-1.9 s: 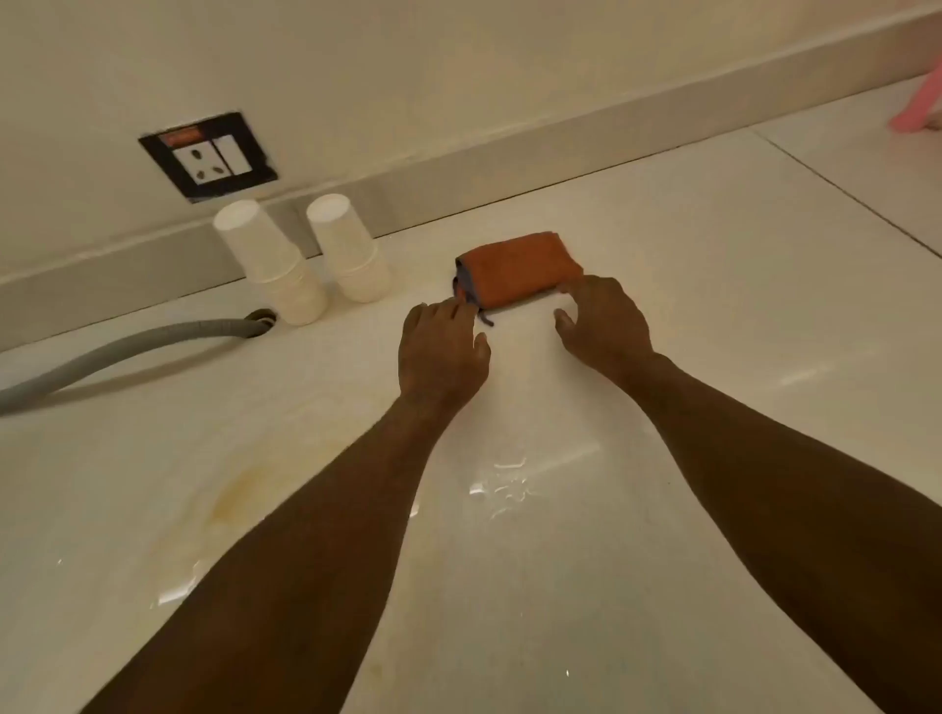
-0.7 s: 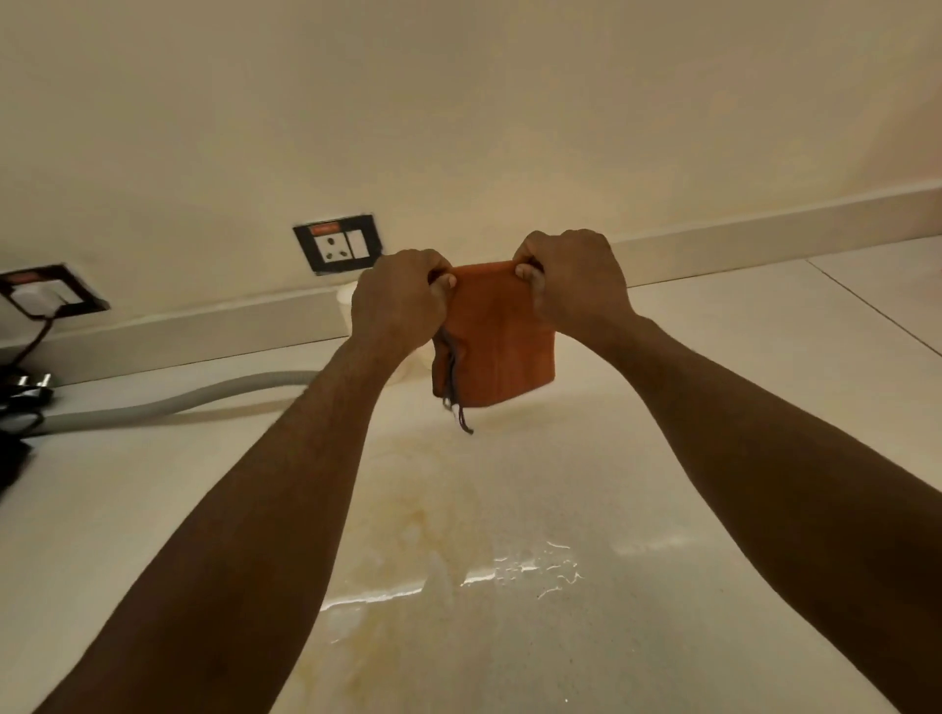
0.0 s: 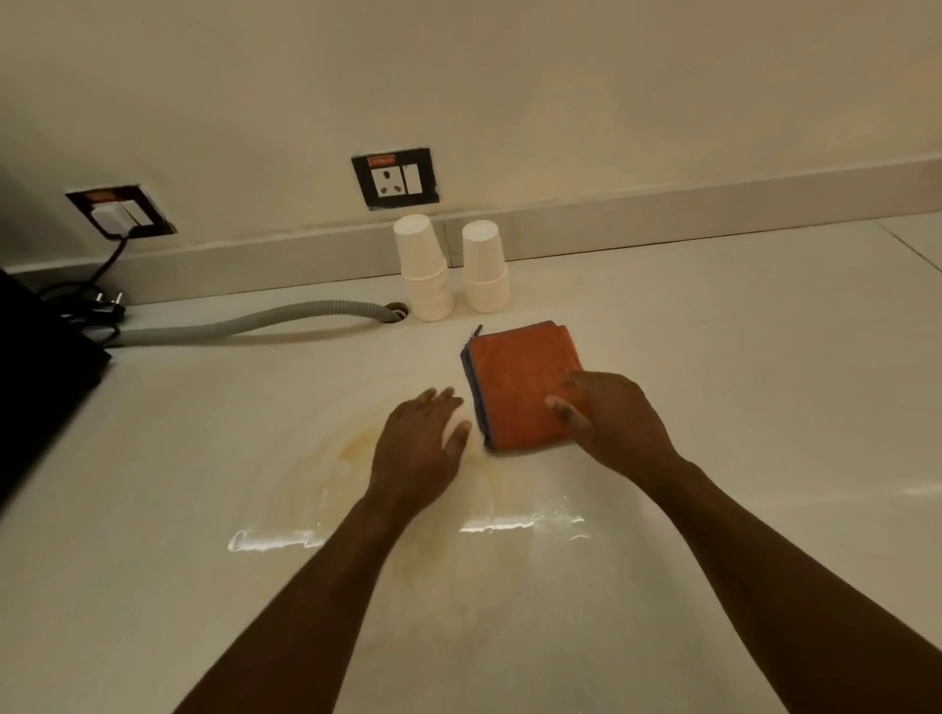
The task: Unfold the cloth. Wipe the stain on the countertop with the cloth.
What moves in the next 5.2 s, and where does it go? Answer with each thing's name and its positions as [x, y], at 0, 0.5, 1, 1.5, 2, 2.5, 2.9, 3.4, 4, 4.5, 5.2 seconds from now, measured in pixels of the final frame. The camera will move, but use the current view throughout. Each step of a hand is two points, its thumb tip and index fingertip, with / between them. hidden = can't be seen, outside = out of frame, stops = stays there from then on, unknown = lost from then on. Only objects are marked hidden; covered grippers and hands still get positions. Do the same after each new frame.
orange cloth with blue-gray edging: [527, 386] [524, 386] [545, 372] [530, 389] [446, 423] [420, 413] [446, 378] [435, 417] [315, 459] [310, 432] [375, 422]
left hand: [458, 418]/[449, 390] [272, 438]/[253, 416] [224, 440]/[216, 425] [231, 436]/[219, 422] [234, 437]/[220, 419] [236, 439]/[221, 418] [232, 439]/[219, 418] [226, 443]/[225, 415] [208, 456]/[197, 427] stops
right hand: [542, 396]/[558, 384] [489, 385]/[512, 345] [512, 365]/[524, 335] [505, 386]/[505, 354] [426, 419]/[423, 386] [392, 417]/[391, 385] [416, 376]/[421, 347] [406, 413]/[403, 380] [294, 475]/[281, 443] [277, 446]/[273, 415] [347, 428]/[350, 395]

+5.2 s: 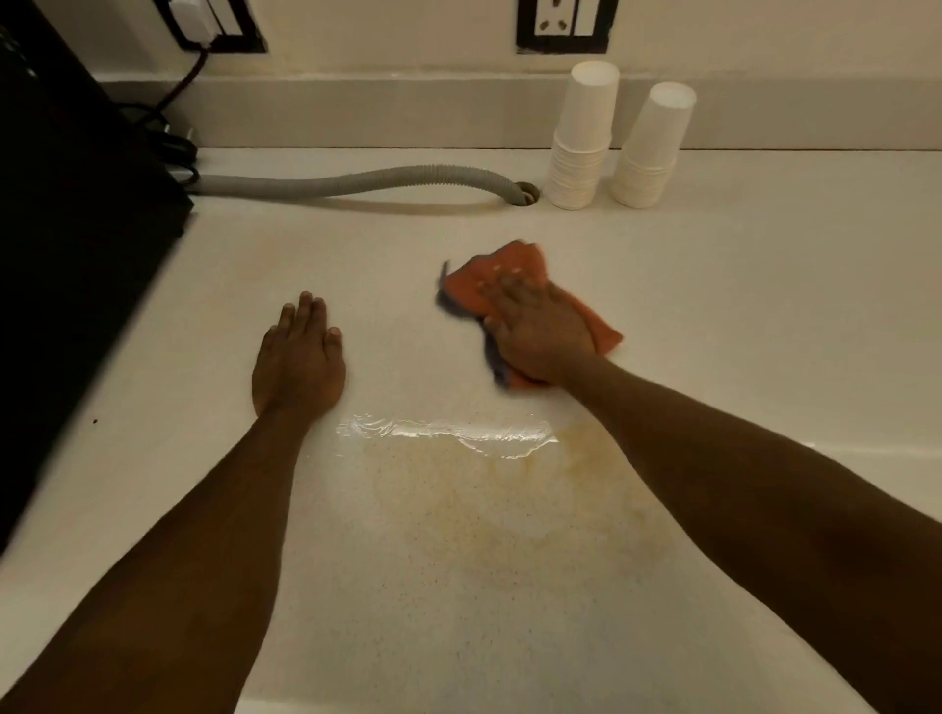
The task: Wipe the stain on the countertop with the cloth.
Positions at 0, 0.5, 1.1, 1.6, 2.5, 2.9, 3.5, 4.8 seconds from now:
orange cloth with blue-gray edging: [525, 315] [695, 325] [799, 393] [795, 457] [590, 409] [618, 392] [468, 492] [366, 531]
left hand: [329, 333]/[312, 301] [327, 332]/[313, 302] [332, 332]/[317, 302] [330, 333]/[315, 302] [323, 359]/[314, 322] [292, 405]/[279, 366] [286, 405]/[276, 367] [266, 420]/[283, 399]
right hand: [493, 319]/[489, 282] [654, 311]/[665, 277] [763, 365]/[787, 332] [758, 429]/[770, 387] [553, 402]/[556, 356] [574, 382]/[579, 338] [441, 512]/[421, 467] [313, 565]/[301, 508]

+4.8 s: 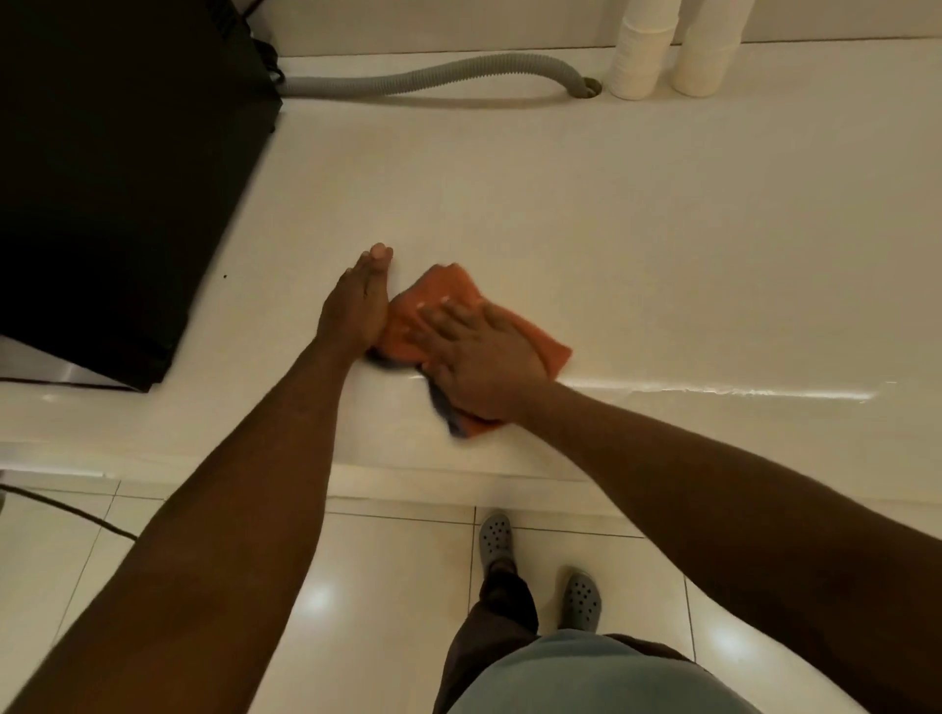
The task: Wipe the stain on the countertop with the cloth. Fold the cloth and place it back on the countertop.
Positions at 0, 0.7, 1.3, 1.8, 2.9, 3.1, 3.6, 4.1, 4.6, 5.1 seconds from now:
orange cloth with blue-gray edging: [468, 347] [633, 407] [873, 433] outside [745, 329] [782, 303] [808, 252] [805, 253] [828, 259] outside
left hand: [383, 253]/[383, 255] [442, 322]/[422, 288] [560, 327]/[524, 288] [572, 328]/[530, 286] [567, 258]/[543, 218] [587, 253]/[551, 214] [708, 246]/[670, 204] [787, 257]/[754, 219] [795, 251]/[781, 247] [898, 124]/[874, 119]
right hand: [428, 368]/[412, 330] [604, 416]/[584, 367] [832, 429]/[810, 375] [914, 304]/[935, 269] [698, 319]/[718, 270] [730, 283]/[766, 244] [762, 229]/[794, 197] [849, 253]/[842, 219] [870, 254]/[861, 247] outside

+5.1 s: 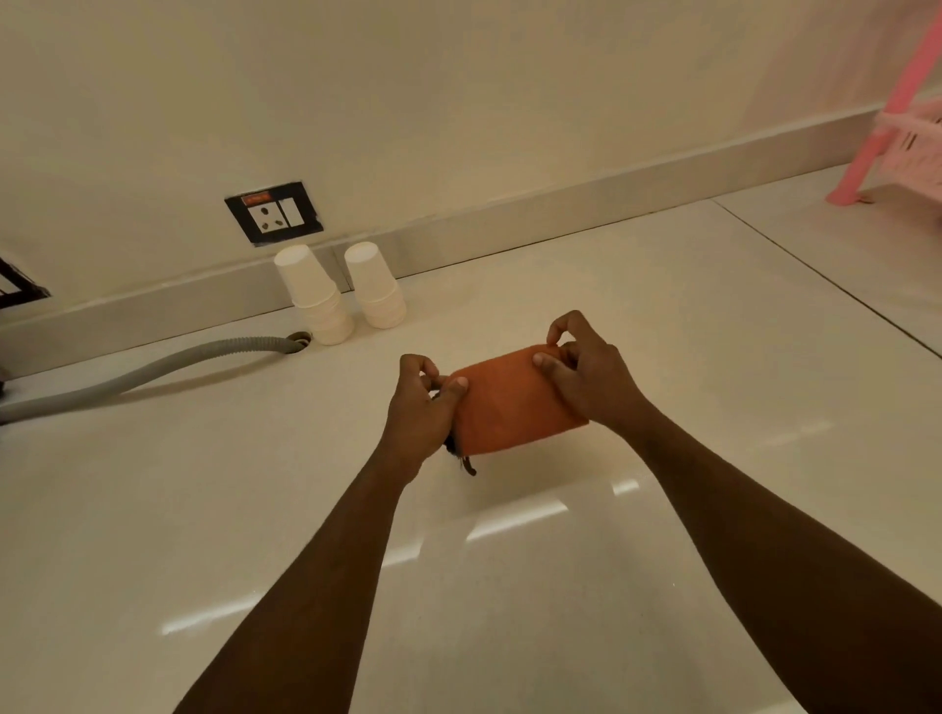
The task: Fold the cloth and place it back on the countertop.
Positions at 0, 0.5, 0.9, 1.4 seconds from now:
orange cloth with blue-gray edging: [512, 399] [531, 311] [524, 305] [516, 295]
left hand: [458, 373]/[441, 372] [477, 307]/[492, 291] [509, 310]/[492, 300] [523, 310]/[491, 288]
right hand: [538, 353]/[548, 344] [558, 292]/[549, 280] [543, 302]/[544, 288] [536, 300]/[541, 277]

